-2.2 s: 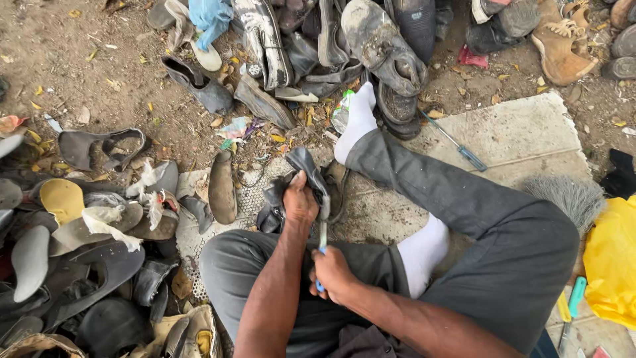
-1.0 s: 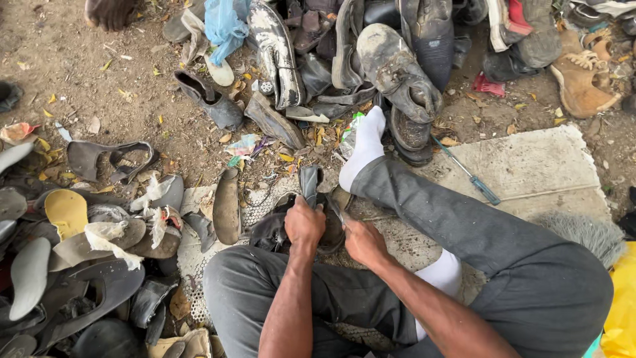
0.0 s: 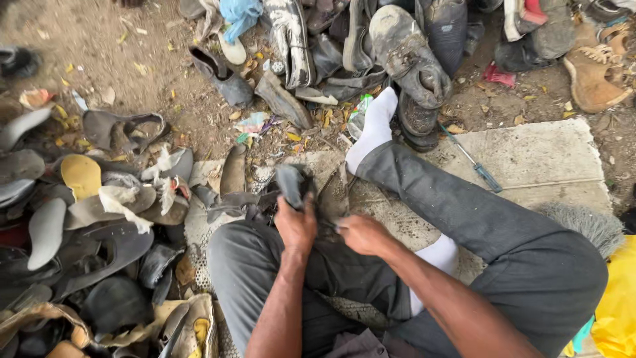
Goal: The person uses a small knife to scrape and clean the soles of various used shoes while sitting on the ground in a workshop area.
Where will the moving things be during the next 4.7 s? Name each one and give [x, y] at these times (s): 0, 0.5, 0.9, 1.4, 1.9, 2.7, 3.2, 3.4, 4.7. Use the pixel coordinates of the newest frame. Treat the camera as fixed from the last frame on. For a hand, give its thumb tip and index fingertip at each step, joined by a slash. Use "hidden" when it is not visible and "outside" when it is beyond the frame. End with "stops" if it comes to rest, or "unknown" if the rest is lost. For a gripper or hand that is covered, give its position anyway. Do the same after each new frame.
knife with blue handle: [336, 227] [372, 204] [362, 205] [342, 203] [350, 207] [355, 201] [401, 197] outside [283, 43]
black leather shoe upper: [283, 194] [302, 197] [298, 198] [279, 195] [271, 181] hidden hidden hidden hidden
dusty gray-brown shoe sole: [334, 197] [334, 197] [334, 197] [334, 197] [334, 197] [342, 206] [389, 197] outside hidden
curved brown insole: [234, 173] [234, 173] [234, 173] [234, 173] [234, 173] [234, 173] [226, 159] [225, 170] hidden
black shoe with white paint patches: [290, 42] [290, 42] [290, 42] [290, 42] [290, 42] [290, 42] [290, 42] [290, 42] outside
left hand: [307, 195]/[292, 200] [347, 208]/[313, 176] [334, 209]/[325, 208] [287, 188]/[287, 192] [274, 167]/[273, 170] [163, 203]/[151, 204] [227, 190]/[209, 179] [213, 189]/[205, 186] [302, 168]/[301, 163]
right hand: [340, 228]/[330, 220] [367, 220]/[371, 204] [362, 220]/[368, 208] [333, 218]/[346, 206] [343, 226]/[348, 224] [349, 220]/[354, 223] [394, 203]/[394, 205] [481, 144]/[481, 145] [277, 57]/[300, 45]

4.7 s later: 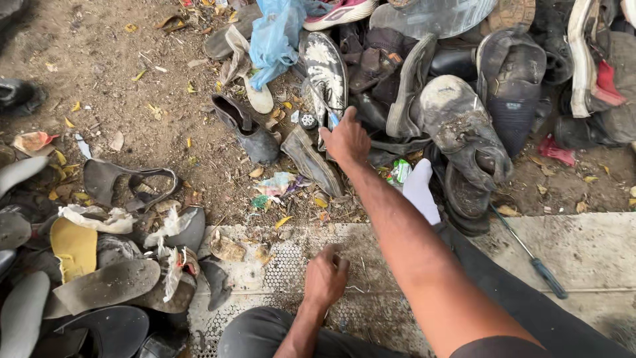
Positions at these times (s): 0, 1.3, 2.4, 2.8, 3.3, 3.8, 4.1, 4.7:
knife with blue handle: [330, 112] [423, 301] [400, 319] [393, 317] [386, 310] [384, 320] [398, 337] [404, 342]
black shoe with white paint patches: [324, 82] [400, 300] [408, 304] [409, 310] [408, 308] [420, 303] [433, 309] [451, 322]
left hand: [340, 258]/[337, 248] [358, 307]/[359, 298] [375, 302]/[372, 299] [376, 297]/[375, 290] [376, 294]/[371, 284] [394, 295]/[384, 286] [412, 296]/[404, 285] [414, 291]/[403, 287]
right hand: [321, 127]/[348, 116] [426, 324]/[415, 317] [411, 342]/[412, 325] [400, 331]/[400, 313] [390, 321]/[388, 320] [387, 335]/[388, 330] [401, 349]/[401, 346] [388, 340]/[388, 339]

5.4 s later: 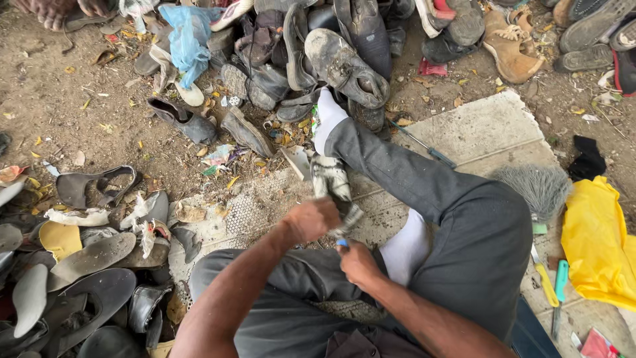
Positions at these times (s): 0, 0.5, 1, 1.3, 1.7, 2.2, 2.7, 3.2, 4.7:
knife with blue handle: [342, 242] [355, 207] [354, 219] [347, 216] [343, 211] [338, 205] [340, 201] [329, 209] [347, 215]
black shoe with white paint patches: [334, 191] [304, 179] [302, 182] [301, 179] [299, 187] [306, 203] [305, 203] [303, 196] [303, 179]
left hand: [327, 219]/[330, 221] [349, 203]/[344, 200] [345, 187]/[340, 189] [341, 185]/[336, 186] [334, 188]/[333, 190] [328, 204]/[322, 200] [327, 192]/[322, 195] [320, 186]/[313, 188] [319, 182]/[303, 188]
right hand: [340, 244]/[339, 247] [352, 210]/[357, 212] [354, 226]/[359, 230] [348, 227]/[347, 226] [334, 224]/[335, 224] [342, 214]/[343, 214] [340, 206]/[340, 205] [331, 217]/[332, 217] [350, 222]/[355, 225]

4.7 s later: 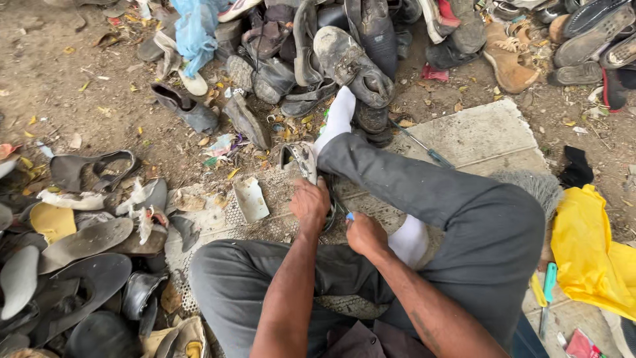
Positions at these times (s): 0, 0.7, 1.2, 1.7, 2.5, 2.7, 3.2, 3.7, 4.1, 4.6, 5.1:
knife with blue handle: [347, 213] [343, 253] [340, 249] [316, 167] [318, 186] [317, 190] [312, 214] [305, 222] [322, 239] [348, 211] [338, 214]
black shoe with white paint patches: [305, 174] [301, 178] [292, 184] [278, 181] [276, 180] [278, 183] [258, 195] [254, 207] [251, 212] [221, 184] [322, 175]
dark brown shoe sole: hidden [328, 193] [331, 196] [325, 200] [318, 176] [315, 173] [310, 189] stops
left hand: [321, 178]/[304, 182] [313, 175]/[303, 186] [294, 182]/[302, 189] [281, 189]/[276, 197] [280, 192]/[276, 199] [281, 196]/[275, 201] [263, 205]/[256, 208] [258, 219]/[251, 221] [256, 229]/[251, 230] [238, 203]/[220, 198] [328, 183]/[313, 181]
right hand: [349, 220]/[354, 222] [346, 262]/[350, 265] [338, 259]/[344, 261] [327, 176]/[324, 168] [329, 205]/[325, 189] [323, 202]/[321, 191] [325, 226]/[318, 216] [319, 232]/[312, 225] [334, 247]/[332, 244] [356, 228]/[351, 208] [345, 223]/[341, 207]

